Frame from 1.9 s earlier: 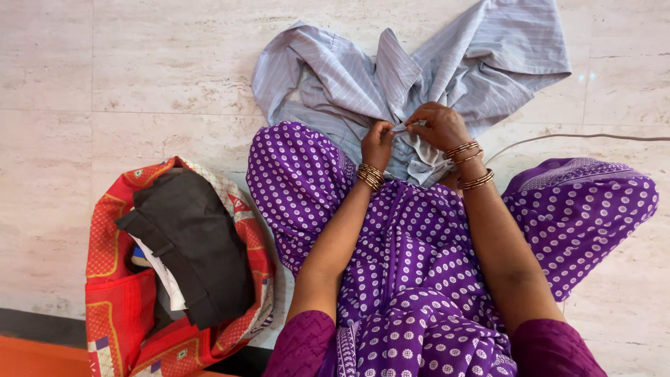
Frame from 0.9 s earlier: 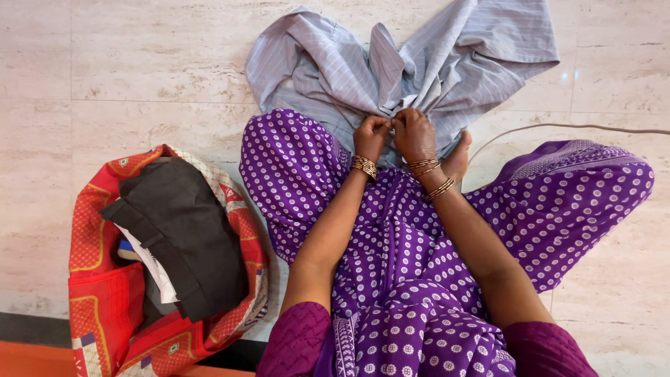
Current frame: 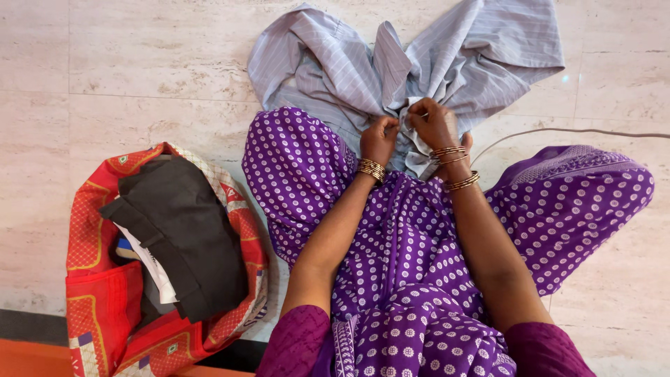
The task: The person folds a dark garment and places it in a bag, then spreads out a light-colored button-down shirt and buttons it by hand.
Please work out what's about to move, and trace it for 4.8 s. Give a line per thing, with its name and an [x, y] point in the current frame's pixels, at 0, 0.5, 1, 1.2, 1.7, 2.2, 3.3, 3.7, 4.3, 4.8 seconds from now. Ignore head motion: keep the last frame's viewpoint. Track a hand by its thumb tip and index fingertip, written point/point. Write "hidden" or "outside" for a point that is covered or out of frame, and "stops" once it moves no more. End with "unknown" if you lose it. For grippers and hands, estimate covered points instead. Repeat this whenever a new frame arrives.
light blue striped button-down shirt: [400, 92] [400, 81] [415, 24] [415, 53] [415, 55] [412, 45] [414, 36] [406, 35] [414, 39] [416, 49]
left hand: [399, 127]/[395, 122] [374, 77]/[364, 48] outside [371, 76]/[367, 59] [380, 107]/[370, 87] [394, 85]/[386, 56] [416, 65]/[406, 38] [396, 101]/[396, 100] [416, 115]/[416, 109] [409, 154]/[407, 147]
right hand: [411, 114]/[415, 110] [413, 79]/[422, 50] outside [422, 99]/[438, 60] [420, 117]/[436, 85] [407, 85]/[426, 58] [451, 88]/[468, 73] [456, 96]/[466, 83] [457, 88]/[450, 83] [505, 91]/[520, 75]

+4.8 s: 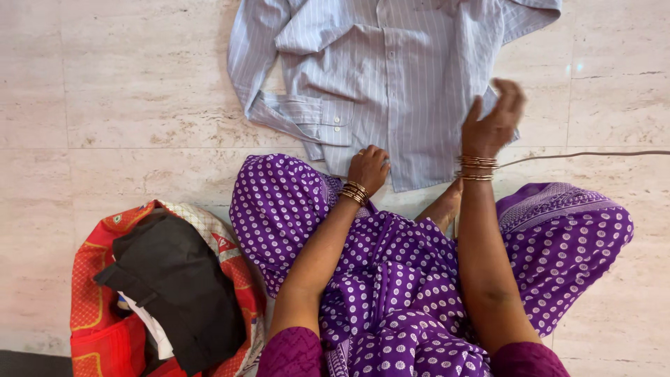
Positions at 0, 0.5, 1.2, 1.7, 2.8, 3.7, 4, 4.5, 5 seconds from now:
light blue striped button-down shirt: [387, 58] [392, 68] [384, 73] [385, 66] [386, 63] [383, 64] [386, 61] [385, 60] [389, 73]
left hand: [389, 165]/[387, 158] [393, 177]/[391, 168] [385, 187]/[385, 185] [389, 137]/[390, 130] [398, 137]/[396, 136] [398, 129]/[397, 136] [400, 131]/[399, 134] [401, 134]/[399, 139] [405, 169]/[402, 169]
right hand: [479, 99]/[492, 82] [406, 168]/[412, 158] [407, 175]/[408, 171] [393, 147]/[401, 135] [412, 134]/[413, 131] [403, 136]/[407, 133] [409, 132]/[410, 135] [409, 137]/[409, 137] [401, 132]/[405, 125]

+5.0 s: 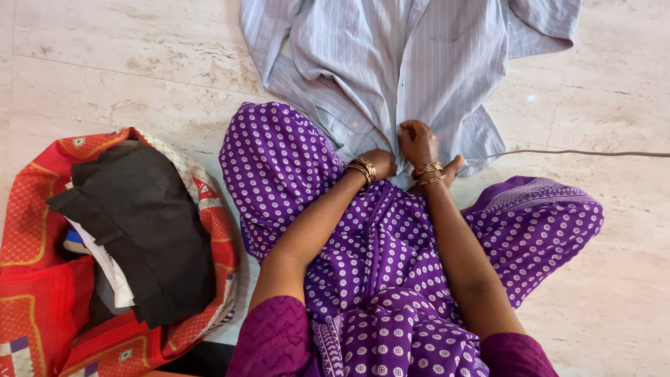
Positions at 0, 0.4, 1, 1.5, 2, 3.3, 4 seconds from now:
left hand: [394, 167]/[389, 167] [383, 130]/[383, 130] [381, 132]/[393, 129] [397, 131]/[394, 122] [398, 131]/[397, 124] [397, 125]/[397, 127] [394, 129]/[390, 124]

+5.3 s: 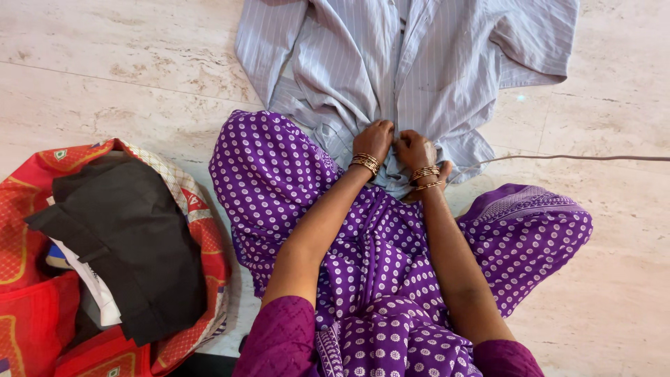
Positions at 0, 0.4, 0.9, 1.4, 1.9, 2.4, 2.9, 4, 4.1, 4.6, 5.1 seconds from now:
left hand: [391, 132]/[390, 128] [392, 134]/[389, 133] [392, 134]/[388, 131] [391, 133]/[388, 130] [389, 130]/[386, 130] [390, 135]/[386, 124] [388, 169]/[387, 157] [388, 129]/[385, 127] stops
right hand: [398, 140]/[403, 134] [406, 135]/[412, 133] [399, 134]/[406, 131] [402, 136]/[403, 130] [393, 135]/[399, 132] [399, 136]/[401, 136] [395, 130]/[403, 129] [398, 126]/[406, 124] [397, 125]/[405, 123] [394, 128]/[401, 125] [394, 131]/[395, 130]

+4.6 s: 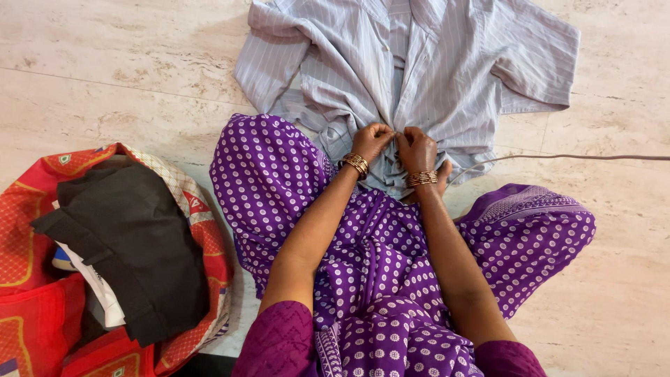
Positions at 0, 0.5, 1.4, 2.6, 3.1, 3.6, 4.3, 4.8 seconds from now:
light blue striped button-down shirt: [401, 99] [401, 99] [399, 102] [403, 114] [407, 115] stops
left hand: [393, 133]/[393, 134] [392, 131]/[392, 131] [391, 132]/[383, 125] [385, 195]/[389, 184] [387, 188]/[392, 183] [382, 112]/[376, 107] [376, 113]/[375, 111] [380, 113]/[379, 112]
right hand: [400, 134]/[407, 131] [400, 137]/[400, 135] [396, 136]/[401, 135] [412, 124]/[418, 115] [416, 124]/[420, 120] [410, 132]/[405, 128] [405, 125]/[410, 126] [412, 130]/[414, 129]

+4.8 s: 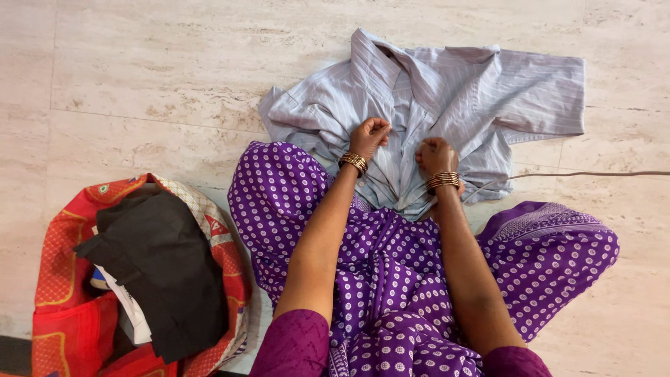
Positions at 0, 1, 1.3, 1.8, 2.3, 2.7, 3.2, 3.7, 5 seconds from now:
light blue striped button-down shirt: [417, 124] [415, 117] [411, 117] [410, 116] [410, 115] [410, 113] [410, 113] [412, 115] [421, 110]
left hand: [388, 126]/[387, 125] [391, 125]/[392, 123] [392, 124]/[393, 122] [394, 126]/[395, 124] [394, 125]/[396, 123] [395, 125]/[396, 122] [397, 125]/[398, 122] [400, 128]/[397, 122] [406, 123]/[403, 115]
right hand: [421, 142]/[424, 140] [415, 127]/[416, 121] [412, 126]/[416, 121] [402, 122]/[409, 118] [403, 126]/[413, 122] [404, 125]/[413, 123] [403, 128]/[411, 123] [401, 131]/[410, 125] [409, 127]/[416, 119]

